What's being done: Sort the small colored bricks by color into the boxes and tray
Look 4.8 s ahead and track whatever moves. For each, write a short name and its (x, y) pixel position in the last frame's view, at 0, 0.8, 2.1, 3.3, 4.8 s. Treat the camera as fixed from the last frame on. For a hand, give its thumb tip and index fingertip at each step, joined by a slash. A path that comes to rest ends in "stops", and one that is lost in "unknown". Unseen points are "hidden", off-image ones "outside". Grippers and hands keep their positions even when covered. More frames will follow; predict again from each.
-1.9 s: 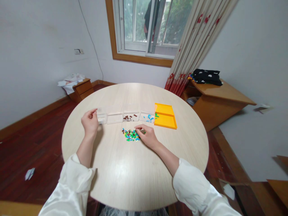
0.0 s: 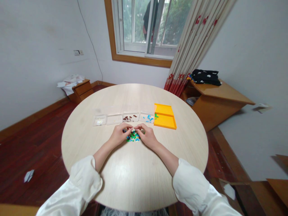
small white brick: (133, 128) (124, 121) (94, 114) hidden hidden
left hand: (132, 129)/(133, 129) (124, 122)/(124, 119) (94, 115)/(95, 114) (135, 131)/(137, 131) (115, 116)/(114, 116)
right hand: (137, 130)/(134, 129) (137, 129)/(135, 130) (148, 127)/(146, 128) (137, 131)/(136, 131) (147, 130)/(146, 132)

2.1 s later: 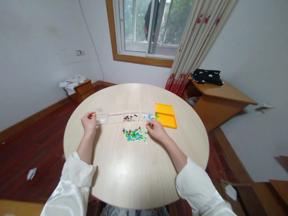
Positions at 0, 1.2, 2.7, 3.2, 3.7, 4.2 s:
left hand: (95, 114)/(96, 113) (136, 130)/(138, 130) (116, 115)/(115, 115) (96, 112)/(96, 110) (114, 115)/(114, 113) (136, 129)/(139, 129)
right hand: (149, 127)/(146, 127) (138, 130)/(137, 130) (148, 130)/(147, 131) (146, 128)/(145, 128) (145, 125)/(144, 125) (139, 129)/(138, 130)

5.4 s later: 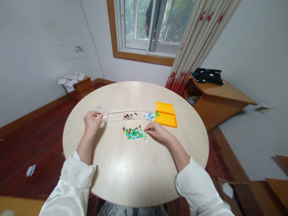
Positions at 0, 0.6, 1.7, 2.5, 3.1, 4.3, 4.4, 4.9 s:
left hand: (101, 114)/(101, 114) (99, 113)/(98, 114) (139, 130)/(140, 129) (137, 125)/(134, 123) (135, 124)/(133, 122) (104, 110)/(104, 112) (112, 111)/(113, 116) (138, 129)/(138, 129)
right hand: (147, 131)/(144, 132) (146, 128)/(145, 129) (138, 130)/(136, 131) (150, 136)/(145, 136) (145, 134)/(144, 135) (145, 127)/(143, 129) (146, 125)/(143, 127) (137, 127)/(138, 129)

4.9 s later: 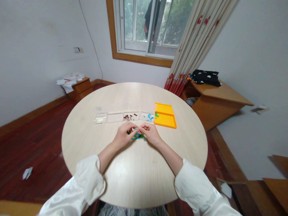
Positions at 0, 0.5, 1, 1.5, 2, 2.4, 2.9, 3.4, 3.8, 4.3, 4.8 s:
small cream brick: hidden hidden hidden hidden hidden hidden hidden (139, 128) (139, 128) (137, 127) (128, 122)
left hand: (138, 130)/(138, 130) (138, 129)/(139, 129) (135, 127)/(136, 126) (127, 120)/(127, 126) (108, 109)/(109, 117) (95, 115)/(96, 117) (97, 114)/(99, 116) (139, 128)/(140, 131) (141, 130)/(140, 132) (138, 128)/(137, 129) (129, 121)/(125, 125)
right hand: (137, 128)/(138, 130) (138, 127)/(137, 131) (143, 127)/(143, 128) (144, 139)/(142, 137) (144, 135)/(143, 138) (144, 139)/(142, 138) (144, 134)/(143, 135) (140, 129)/(139, 129) (139, 129)/(139, 129) (143, 125)/(143, 123) (159, 115)/(160, 115)

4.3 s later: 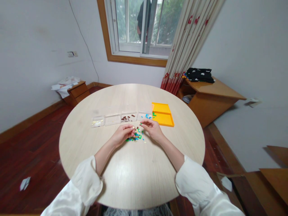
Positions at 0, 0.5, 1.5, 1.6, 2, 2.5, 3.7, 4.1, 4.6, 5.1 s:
small green brick: hidden hidden hidden hidden hidden hidden hidden (146, 121) (149, 118) (155, 115)
small cream brick: (134, 128) (125, 123) (127, 121) (127, 121) (123, 120) hidden hidden hidden hidden hidden
left hand: (136, 129)/(134, 130) (126, 122)/(122, 126) (128, 120)/(127, 124) (129, 121)/(128, 124) (124, 118)/(123, 120) unknown
right hand: (141, 126)/(140, 124) (156, 114)/(157, 114) (165, 112)/(164, 109) (165, 112)/(164, 109) (155, 116)/(153, 115) (142, 132)/(138, 132) (143, 128)/(142, 128) (147, 121)/(147, 120) (150, 119)/(150, 116) (154, 116)/(156, 114)

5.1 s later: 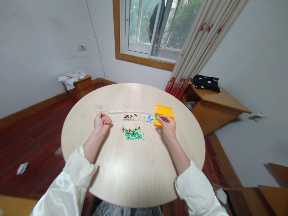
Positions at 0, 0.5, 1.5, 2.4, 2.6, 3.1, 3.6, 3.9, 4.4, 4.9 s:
small green brick: (159, 117) (164, 124) stops
small green brick: hidden hidden hidden hidden hidden hidden hidden (134, 129) (137, 129) (164, 121)
left hand: (103, 113)/(102, 116) (104, 112)/(103, 116) (126, 126)/(125, 126) (127, 135)/(129, 133) (127, 135)/(129, 134) (127, 135)/(127, 136) unknown
right hand: (157, 117)/(159, 116) (168, 115)/(170, 113) (144, 130)/(143, 130) (144, 130)/(142, 131) (144, 130)/(142, 131) (143, 130)/(142, 131) (143, 128)/(141, 129) (139, 129)/(137, 125) (139, 130)/(137, 129) (166, 116)/(166, 113)

